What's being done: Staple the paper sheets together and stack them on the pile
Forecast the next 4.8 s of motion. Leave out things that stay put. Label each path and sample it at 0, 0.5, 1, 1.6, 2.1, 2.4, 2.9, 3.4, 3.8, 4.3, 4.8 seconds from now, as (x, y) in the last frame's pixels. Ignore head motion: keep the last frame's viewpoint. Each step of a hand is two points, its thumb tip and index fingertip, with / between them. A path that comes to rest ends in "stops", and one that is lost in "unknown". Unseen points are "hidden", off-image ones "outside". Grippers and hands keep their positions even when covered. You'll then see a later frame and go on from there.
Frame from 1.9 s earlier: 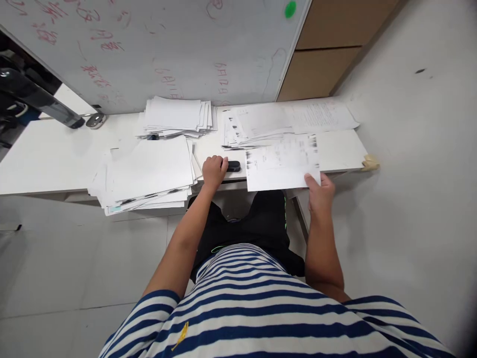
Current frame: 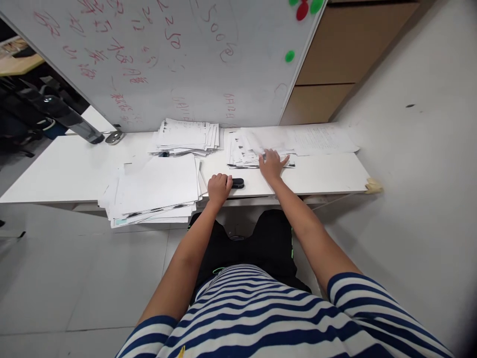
white paper sheets: (268, 141) (273, 140) (270, 139) (259, 135) (261, 123) (250, 140) (267, 137) (268, 181) (257, 177) (259, 167) (262, 178)
left hand: (230, 176)/(228, 182) (230, 176)/(228, 182) (230, 177)/(228, 183) (230, 176)/(228, 183) (230, 176)/(228, 182) (230, 176)/(229, 183) (226, 173)/(225, 180) (255, 176)/(249, 169) (248, 171)/(239, 169) (253, 173)/(250, 167) (251, 178)/(249, 177)
right hand: (263, 155)/(265, 150) (267, 147)/(263, 143) (255, 149)/(258, 144) (263, 139)/(261, 139) (265, 132)/(262, 129) (253, 144)/(248, 143) (283, 147)/(274, 142) (312, 164)/(284, 162) (272, 188)/(269, 185) (276, 175)/(272, 171) (271, 188)/(269, 185)

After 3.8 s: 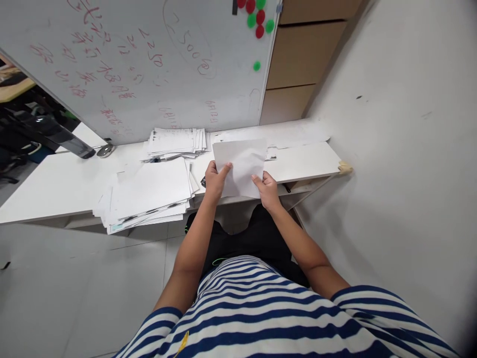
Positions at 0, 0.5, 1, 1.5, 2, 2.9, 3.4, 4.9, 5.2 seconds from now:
black stapler: (206, 181) (206, 181) (206, 181) (206, 181) (206, 181) (216, 171) (223, 180) (226, 179) (223, 183)
white paper sheets: (240, 167) (240, 159) (246, 170) (243, 176) (242, 177) (264, 196) (256, 194) (244, 196) (248, 195)
left hand: (231, 163)/(224, 163) (235, 164)/(233, 160) (235, 170)/(234, 170) (242, 178)/(238, 177) (244, 181)/(240, 179) (218, 174)/(212, 172) (225, 184)/(222, 180) (235, 163)/(229, 174) (227, 178)/(221, 182)
right hand: (254, 175)/(252, 174) (256, 164)/(254, 162) (255, 178)/(254, 177) (269, 190)/(267, 191) (269, 202)/(267, 202) (277, 206)/(276, 206) (272, 202)/(271, 207) (260, 203)/(258, 206) (265, 197)/(263, 200)

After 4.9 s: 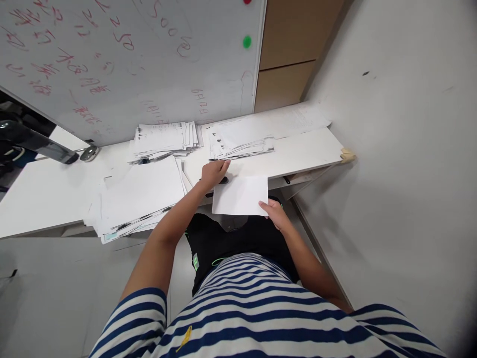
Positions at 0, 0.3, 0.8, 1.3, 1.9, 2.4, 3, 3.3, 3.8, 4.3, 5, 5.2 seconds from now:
white paper sheets: (241, 195) (245, 193) (269, 178) (188, 143) (159, 139) stops
left hand: (229, 160)/(224, 172) (222, 176)/(216, 180) (218, 168)/(213, 175) stops
right hand: (258, 201)/(256, 204) (263, 195)/(262, 197) (282, 185)/(284, 187) (203, 143)/(210, 146) (216, 139)/(216, 139) (238, 143)/(242, 137) (242, 145)/(245, 136) (235, 147)/(242, 139) (249, 147)/(249, 130) (245, 149)/(243, 137) (236, 145)/(243, 133) (242, 138)/(250, 125)

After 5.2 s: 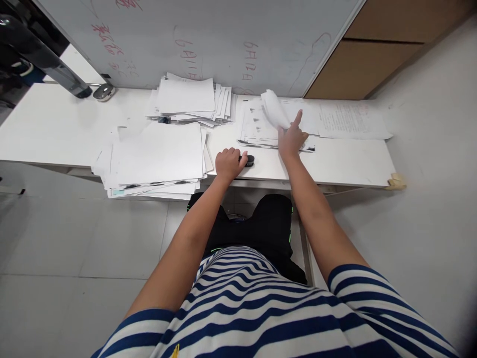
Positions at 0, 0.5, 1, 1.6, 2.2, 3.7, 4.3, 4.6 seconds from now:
black stapler: (244, 161) (244, 161) (244, 161) (244, 161) (244, 161) (244, 161) (225, 146) (238, 159)
white paper sheets: (277, 111) (272, 118) (274, 122) (293, 101) (300, 153) (264, 148) (297, 196) (293, 195)
left hand: (245, 152)/(238, 160) (244, 152)/(239, 159) (244, 152)/(239, 160) (244, 151)/(239, 159) (264, 145)/(262, 138) (263, 163)/(257, 155) (229, 150)/(222, 141) (240, 164)/(237, 156)
right hand: (283, 124)/(298, 109) (276, 127)/(277, 122) (284, 131)/(278, 129) (303, 111)/(296, 123) (328, 150)/(316, 159) (282, 171)/(285, 163) (302, 210)/(301, 204) (304, 208)/(301, 202)

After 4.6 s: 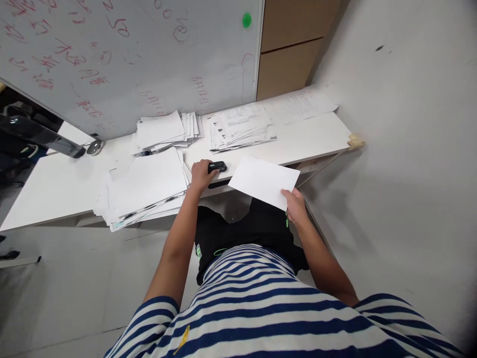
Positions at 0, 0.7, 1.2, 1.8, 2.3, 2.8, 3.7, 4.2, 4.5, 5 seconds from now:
black stapler: (215, 167) (218, 170) (217, 170) (219, 171) (221, 167) (217, 166) (205, 165) stops
white paper sheets: (265, 181) (244, 183) (246, 183) (246, 183) (270, 174) (197, 149) (155, 131) stops
white paper sheets: hidden hidden hidden hidden hidden hidden (245, 123) (245, 124) (246, 118) (232, 124)
left hand: (218, 170)/(214, 165) (223, 174)/(216, 155) (236, 157)/(231, 150) (204, 151)/(210, 153) (217, 160)/(215, 167) (212, 161)/(209, 166) (214, 161)/(213, 167) stops
right hand: (281, 190)/(279, 186) (261, 184)/(260, 180) (265, 182)/(263, 180) (264, 185)/(261, 185) (294, 175)/(292, 175) (220, 150)/(219, 148) (234, 137)/(245, 127) (241, 133)/(241, 131) stops

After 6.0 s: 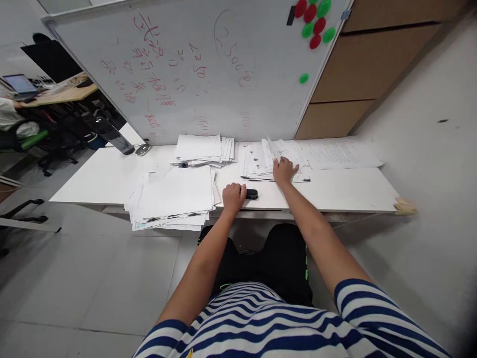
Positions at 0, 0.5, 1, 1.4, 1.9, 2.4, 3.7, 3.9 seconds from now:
white paper sheets: (275, 155) (293, 171) (282, 184) (278, 180) (276, 178) (276, 181) (269, 189) (278, 203)
left hand: (243, 186)/(241, 191) (257, 188)/(246, 173) (266, 181)/(260, 180) (272, 190)/(268, 183) (271, 184)/(268, 182) (274, 189)/(270, 186) (273, 200)/(269, 197) (279, 210)/(275, 206)
right hand: (276, 160)/(275, 160) (308, 181)/(309, 193) (309, 197)/(298, 186) (304, 186)/(300, 185) (284, 191)/(281, 185) (283, 195)/(280, 189) (291, 207)/(288, 201) (291, 217)/(288, 213)

